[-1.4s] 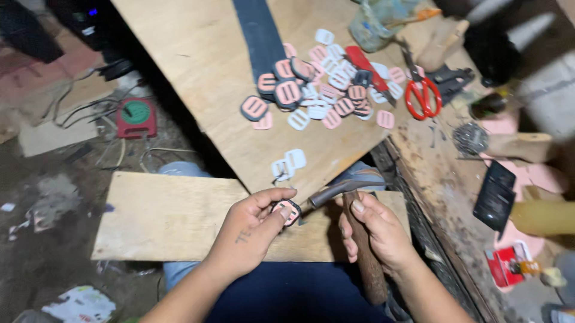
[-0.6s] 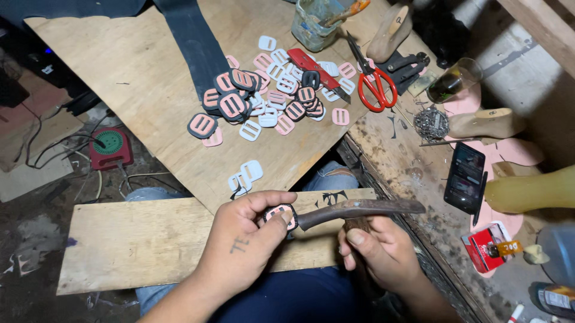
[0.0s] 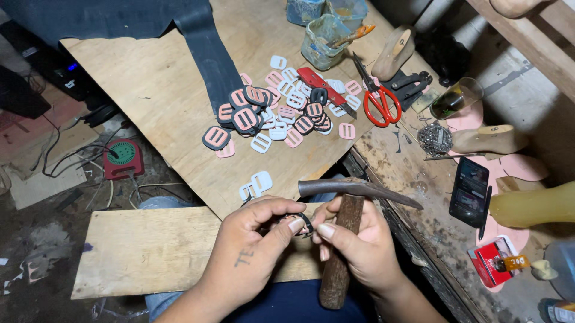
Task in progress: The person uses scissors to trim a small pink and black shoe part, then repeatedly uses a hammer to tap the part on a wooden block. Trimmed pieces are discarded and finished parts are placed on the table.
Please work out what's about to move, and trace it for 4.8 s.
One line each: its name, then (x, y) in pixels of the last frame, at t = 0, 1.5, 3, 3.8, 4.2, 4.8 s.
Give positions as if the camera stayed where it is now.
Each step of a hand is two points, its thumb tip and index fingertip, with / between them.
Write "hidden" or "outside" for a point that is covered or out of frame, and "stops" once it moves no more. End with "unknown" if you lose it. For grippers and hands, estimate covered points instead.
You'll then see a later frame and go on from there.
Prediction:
wooden-handled hammer: (347, 224) (360, 260) (345, 251) (341, 241) (341, 244) (374, 253)
pink and black buckle: (297, 224) (313, 230) stops
left hand: (295, 226)/(301, 213) (315, 239)/(311, 232) (309, 246)/(313, 238) (308, 256)/(310, 239) (301, 255)/(306, 241) (318, 235)/(319, 220)
right hand: (327, 226)/(330, 208) (351, 252)/(345, 241) (344, 257)/(351, 232) (335, 250)/(335, 231) (333, 255)/(331, 226) (374, 246)/(358, 240)

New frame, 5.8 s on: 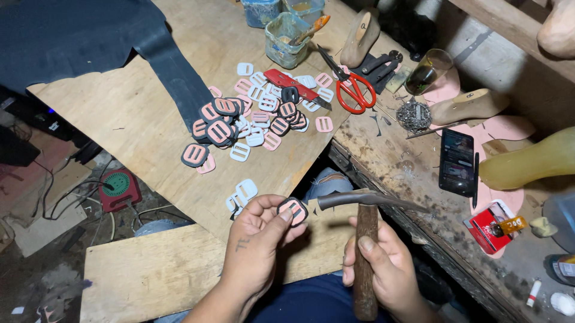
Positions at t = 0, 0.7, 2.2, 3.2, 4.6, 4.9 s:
wooden-handled hammer: (367, 238) (363, 237) (325, 262) (321, 259) (207, 192) (205, 191)
pink and black buckle: (292, 212) (309, 229) (291, 216) (301, 110) (279, 104) (279, 104)
pink and black buckle: (195, 154) (195, 154) (195, 154) (195, 155) (173, 185) (166, 178)
left hand: (289, 211)/(288, 201) (310, 231)/(304, 226) (284, 217)/(288, 209) (214, 176)/(209, 162) (161, 185)/(152, 178) (156, 182)/(156, 178)
right hand: (366, 241)/(351, 221) (354, 242)/(350, 225) (326, 276)/(324, 246) (304, 125)/(311, 111) (242, 166)/(217, 178) (224, 210)/(213, 182)

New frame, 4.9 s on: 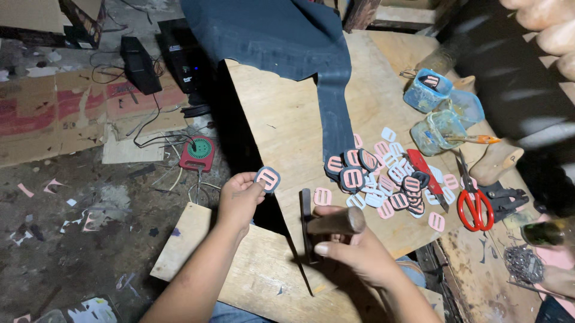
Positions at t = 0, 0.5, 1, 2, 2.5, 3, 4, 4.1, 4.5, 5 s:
wooden-handled hammer: (327, 224) (341, 196) (308, 147) (283, 148) (281, 149) (271, 152) (276, 147) stops
pink and black buckle: (267, 179) (277, 188) stops
left hand: (263, 180)/(262, 175) (271, 185)/(274, 180) (276, 183)/(277, 177) (268, 183)/(270, 184) (269, 186)/(268, 182) (268, 186)/(263, 185) (270, 184)/(269, 184) (268, 186)/(267, 183) (269, 186)/(270, 185) (267, 185)/(266, 183)
right hand: (323, 246)/(320, 214) (364, 182)/(325, 194) (313, 141)/(298, 140) (287, 182)/(295, 166) (288, 182)/(296, 168) (289, 183)/(293, 167) (285, 180)/(295, 168) (284, 180)/(293, 169) (283, 178)/(292, 167) (286, 181)/(290, 168)

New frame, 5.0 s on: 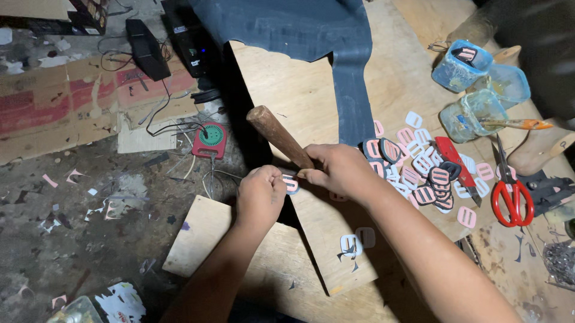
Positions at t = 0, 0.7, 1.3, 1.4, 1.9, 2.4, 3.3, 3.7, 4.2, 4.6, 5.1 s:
wooden-handled hammer: (285, 144) (277, 144) (292, 146) (289, 145) (285, 140) (282, 140) (298, 140) (301, 140) (290, 147) (293, 148) (288, 149)
right hand: (299, 176)/(303, 161) (298, 175)/(302, 159) (299, 178)/(307, 166) (301, 178)/(311, 167) (299, 174)/(306, 159) (297, 173)/(303, 158) (308, 170)/(311, 160) (308, 169)/(310, 154) (305, 178)/(315, 172) (301, 181)/(309, 170) (304, 181)/(308, 168)

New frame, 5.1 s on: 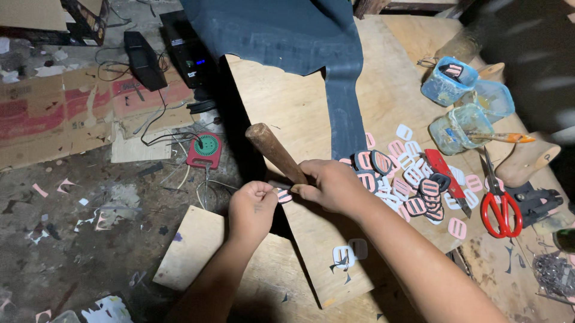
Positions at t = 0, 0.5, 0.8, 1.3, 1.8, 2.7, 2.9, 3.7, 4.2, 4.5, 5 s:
wooden-handled hammer: (281, 160) (285, 156) (272, 159) (270, 160) (287, 159) (276, 155) (274, 159) (278, 159) (270, 165) (283, 166) (295, 167)
right hand: (296, 192)/(301, 179) (295, 193)/(302, 179) (298, 188)/(299, 175) (297, 189)/(298, 176) (298, 194)/(302, 180) (294, 189)/(298, 175) (296, 191)/(300, 179) (293, 190)/(296, 177) (294, 193)/(294, 180) (300, 196)/(305, 183) (311, 195)/(314, 182)

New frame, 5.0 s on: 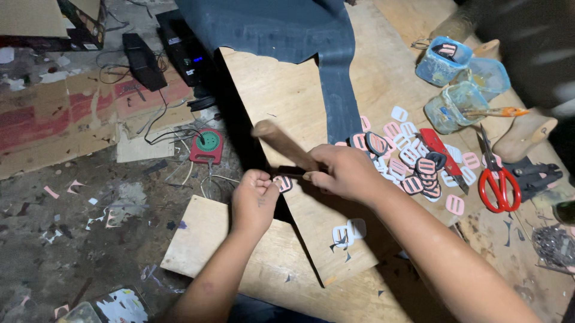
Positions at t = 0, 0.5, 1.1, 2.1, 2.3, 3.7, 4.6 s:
wooden-handled hammer: (291, 152) (465, 297) outside outside outside outside outside
pink and black buckle: (283, 184) (368, 278) (389, 304) (388, 305) (387, 309) (390, 299) (391, 301)
left hand: (278, 182)/(269, 181) (358, 275)/(363, 270) (388, 309)/(384, 300) (378, 321)/(380, 312) outside/(380, 314) (379, 310)/(387, 302) (381, 314)/(392, 302)
right hand: (308, 178)/(310, 165) (433, 288)/(436, 259) outside outside/(421, 318) outside/(407, 313) outside/(423, 319) outside/(430, 321)

